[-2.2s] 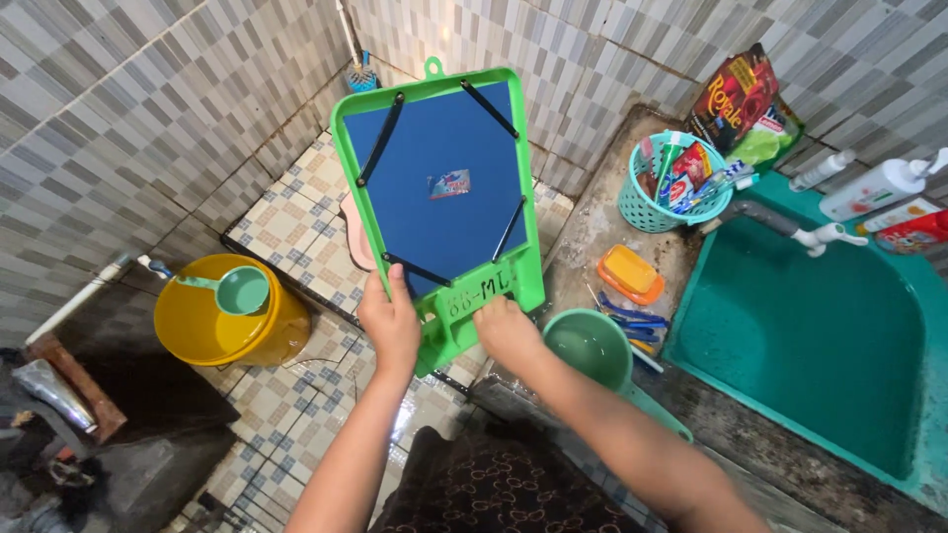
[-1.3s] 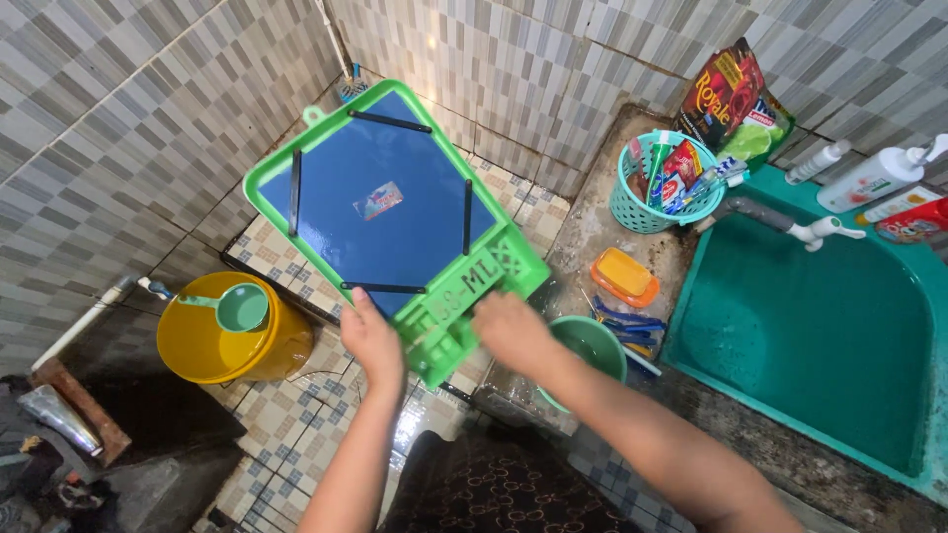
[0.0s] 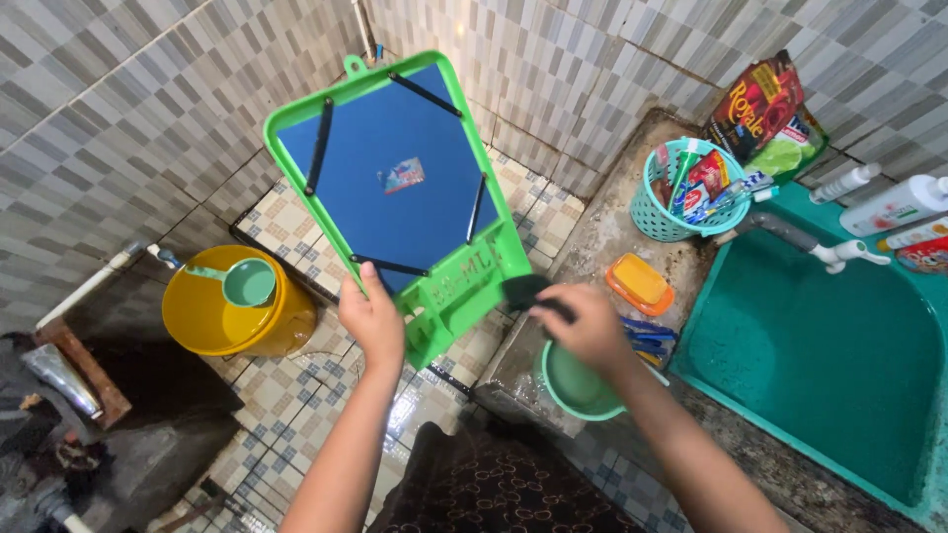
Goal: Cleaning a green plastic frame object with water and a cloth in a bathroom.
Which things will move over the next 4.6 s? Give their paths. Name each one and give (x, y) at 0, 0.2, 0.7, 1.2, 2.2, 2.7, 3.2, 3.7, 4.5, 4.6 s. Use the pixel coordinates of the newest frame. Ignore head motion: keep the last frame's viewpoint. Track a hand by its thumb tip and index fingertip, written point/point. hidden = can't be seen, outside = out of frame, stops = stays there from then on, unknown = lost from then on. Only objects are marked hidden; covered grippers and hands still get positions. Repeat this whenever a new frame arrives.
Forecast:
green plastic framed mirror: (406, 207) (386, 198) (382, 187) (360, 201) (351, 189) (432, 220) (413, 229) (388, 203) (391, 213) (391, 231)
black cleaning cloth: (533, 296) (590, 304) (520, 288) (465, 314) (494, 315) (450, 269) (539, 267) (617, 265) (544, 269) (546, 274)
left hand: (368, 266)/(378, 281) (353, 262)/(365, 269) (350, 263)/(368, 265) (312, 279)/(340, 266) (318, 276)/(340, 269) (370, 276)/(400, 274) (371, 277)/(389, 294) (346, 279)/(364, 285) (329, 281)/(360, 282) (333, 284)/(364, 285)
right hand: (539, 317)/(541, 297) (589, 287)/(600, 278) (512, 302)/(523, 261) (458, 358)/(457, 308) (493, 308)/(476, 285) (430, 300)/(434, 302) (510, 255)/(516, 255) (656, 239)/(649, 235) (535, 316)/(518, 296) (546, 321)/(530, 310)

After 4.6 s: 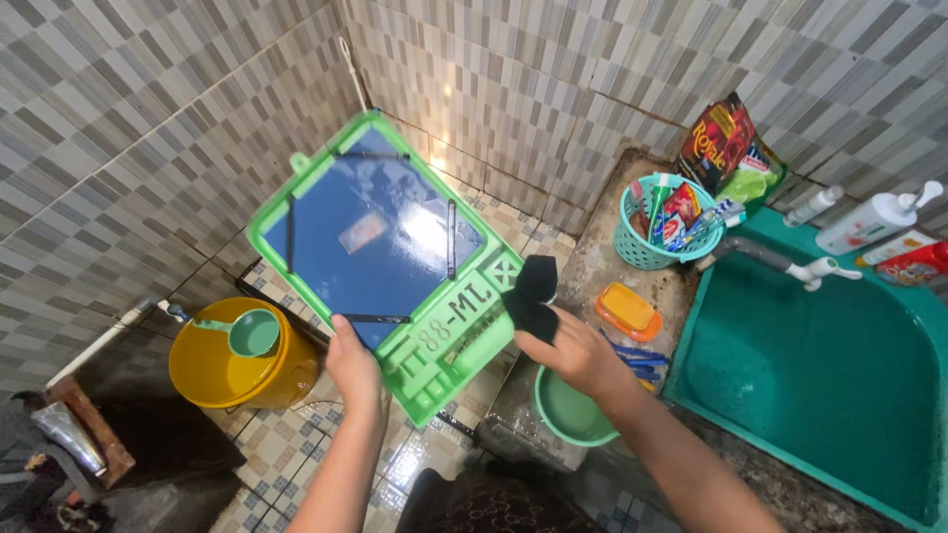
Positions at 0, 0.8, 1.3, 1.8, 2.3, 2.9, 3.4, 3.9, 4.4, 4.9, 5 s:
green plastic framed mirror: (388, 266) (422, 304) (422, 316) (433, 323) (431, 313) (442, 315) (447, 314) (454, 316) (427, 286) (479, 297) (487, 300)
black cleaning cloth: (532, 298) (553, 398) (554, 403) (560, 425) (559, 421) (567, 393) (577, 380) hidden hidden hidden hidden
left hand: (334, 319)/(364, 319) (365, 347)/(386, 346) (372, 355)/(392, 354) (381, 359)/(404, 359) (378, 352)/(399, 354) (388, 350)/(408, 353) (393, 351)/(416, 352) (412, 353)/(436, 348) (391, 340)/(419, 328) (431, 325)/(454, 330) (445, 325)/(467, 335)
right hand: (536, 343)/(518, 333) (560, 399)/(558, 387) (552, 422)/(546, 380) (543, 415)/(538, 403) (568, 441)/(576, 425) (565, 396)/(567, 391) (561, 374)/(576, 372) (514, 315)/(508, 272) (460, 373)/(431, 354) (489, 341)/(495, 302) (480, 359)/(493, 308)

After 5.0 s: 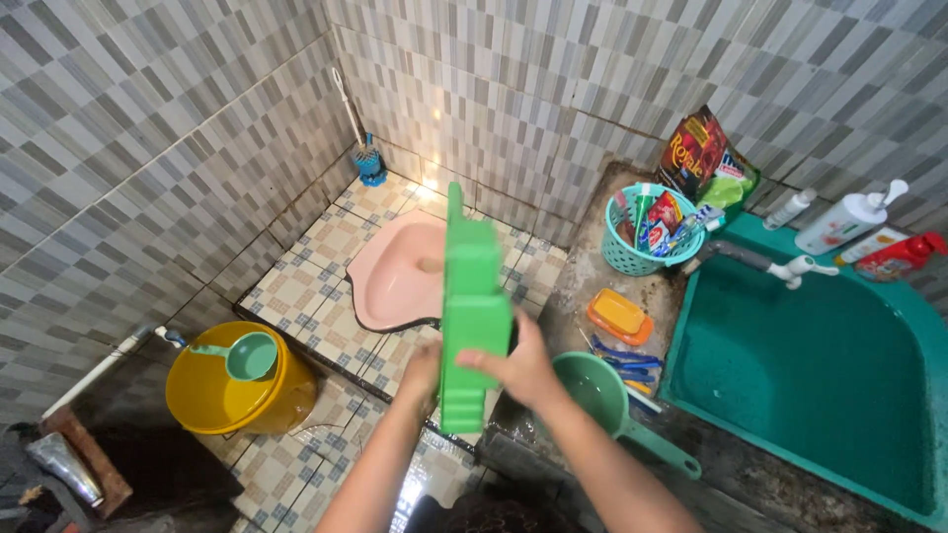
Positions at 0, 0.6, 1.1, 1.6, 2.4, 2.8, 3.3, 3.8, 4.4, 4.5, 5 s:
green plastic framed mirror: (471, 308) (437, 289) (449, 323) (408, 324) (388, 326) (396, 349) (389, 351) (397, 366) (397, 389) (401, 388) (414, 381)
black cleaning cloth: hidden hidden (405, 266) (395, 205) (439, 234) (446, 311) (446, 305) (523, 320) (559, 417) (551, 393) (538, 332)
left hand: (433, 336)/(455, 346) (394, 336)/(395, 326) (410, 385)/(404, 338) (396, 396)/(376, 343) (362, 412)/(342, 374) (361, 424)/(346, 375) (382, 360)/(362, 353) (390, 362)/(370, 358) (378, 375)/(358, 365) (377, 372)/(355, 378) (391, 349)/(372, 347)
right hand: (461, 357)/(474, 311) (452, 420)/(449, 368) (421, 270)/(411, 246) (400, 217)/(389, 192) (444, 256)/(427, 206) (453, 306)/(433, 292) (437, 323)/(430, 280) (521, 328)/(510, 296) (538, 403)/(540, 397) (541, 391)/(548, 391) (528, 332)/(538, 319)

